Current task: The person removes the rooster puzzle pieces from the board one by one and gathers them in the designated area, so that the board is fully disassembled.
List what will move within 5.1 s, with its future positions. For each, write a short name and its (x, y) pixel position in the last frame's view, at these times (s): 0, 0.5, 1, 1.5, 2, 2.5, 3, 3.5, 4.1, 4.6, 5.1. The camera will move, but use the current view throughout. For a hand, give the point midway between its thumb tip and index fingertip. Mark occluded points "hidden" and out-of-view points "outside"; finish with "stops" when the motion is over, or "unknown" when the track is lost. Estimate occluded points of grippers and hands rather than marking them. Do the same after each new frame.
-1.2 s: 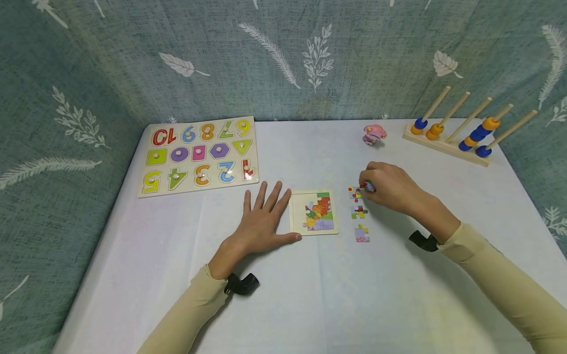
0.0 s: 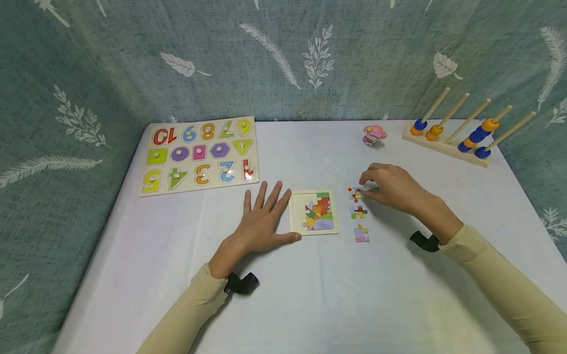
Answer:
dark green and orange puzzle piece: (313, 211) (313, 211) (313, 211) (313, 209) (312, 211) (311, 212) (311, 212) (312, 212) (310, 212) (309, 211) (330, 207)
right hand: (354, 191) (330, 190) (312, 200) (302, 212) (300, 215) (300, 215) (300, 214) (300, 214) (299, 213) (298, 211) (317, 207)

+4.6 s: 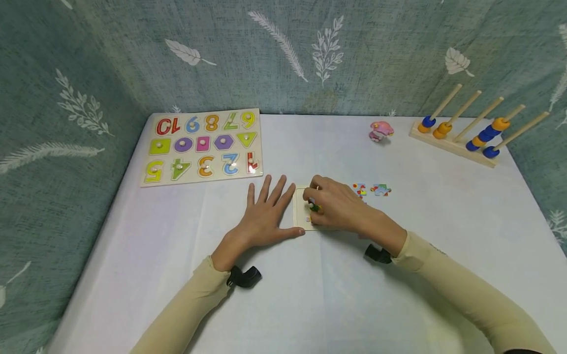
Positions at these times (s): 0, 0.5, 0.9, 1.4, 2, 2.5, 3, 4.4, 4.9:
dark green and orange puzzle piece: (314, 206) (336, 203) (357, 199) (374, 200) (386, 202) (385, 206) stops
right hand: (302, 207) (322, 203) (342, 199) (360, 202) (371, 205) (370, 210) (363, 204) (308, 214) (307, 224)

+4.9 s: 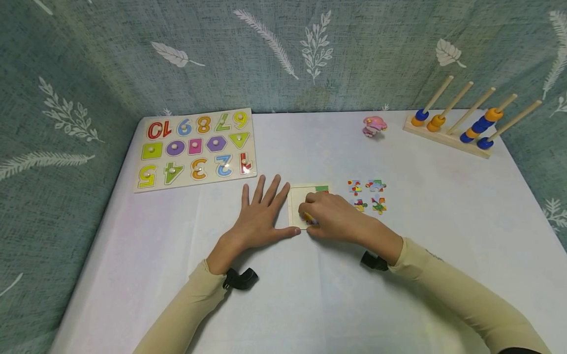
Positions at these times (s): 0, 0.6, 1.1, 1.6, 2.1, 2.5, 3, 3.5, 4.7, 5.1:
yellow and purple puzzle piece: (308, 217) (309, 218) (309, 218) (308, 217) (314, 213) (323, 205) (354, 198) (374, 200) (385, 222) (385, 226)
right hand: (301, 223) (302, 223) (302, 222) (301, 220) (301, 217) (308, 208) (334, 203) (353, 205) (370, 229) (368, 234)

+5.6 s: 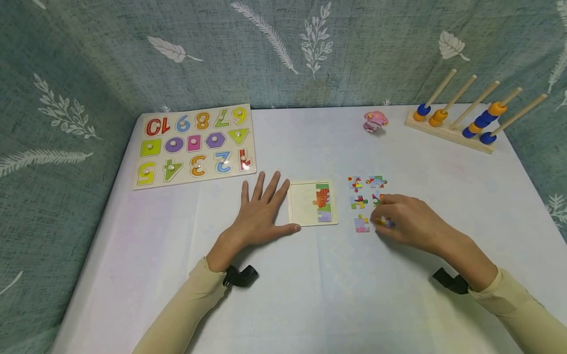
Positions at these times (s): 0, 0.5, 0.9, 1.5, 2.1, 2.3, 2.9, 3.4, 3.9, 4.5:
green and red corner puzzle piece: (322, 189) (322, 189) (322, 189) (322, 189) (321, 191) (321, 192) (321, 190) (321, 188) (321, 188) (337, 182)
right hand: (365, 226) (325, 214) (315, 214) (313, 201) (309, 199) (309, 199) (308, 197) (309, 192) (308, 189) (323, 183)

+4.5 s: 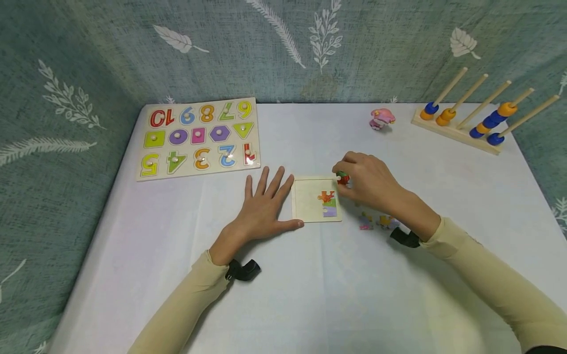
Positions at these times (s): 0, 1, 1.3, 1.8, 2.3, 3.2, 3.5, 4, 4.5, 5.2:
green and red corner puzzle piece: (343, 179) (395, 169) (405, 172) (410, 177) stops
right hand: (328, 180) (378, 173) (389, 174) (394, 180) (393, 181) (379, 171) (364, 171) (333, 179) (318, 194) (317, 203)

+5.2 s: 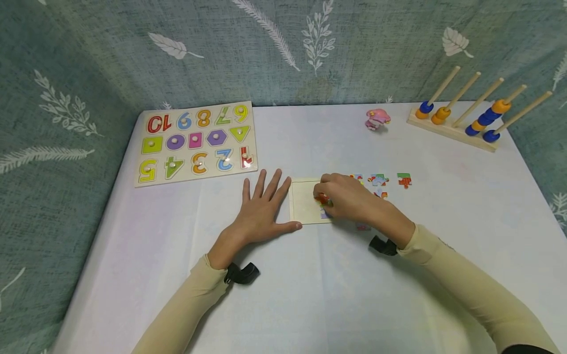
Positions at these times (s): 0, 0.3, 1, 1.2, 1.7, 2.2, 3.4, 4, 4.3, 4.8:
orange-red puzzle piece: (323, 199) (323, 199) (322, 200) (323, 198) (332, 190) (357, 188) (397, 188) (407, 196) stops
right hand: (314, 204) (314, 202) (315, 202) (313, 199) (320, 195) (344, 193) (384, 193) (392, 199) stops

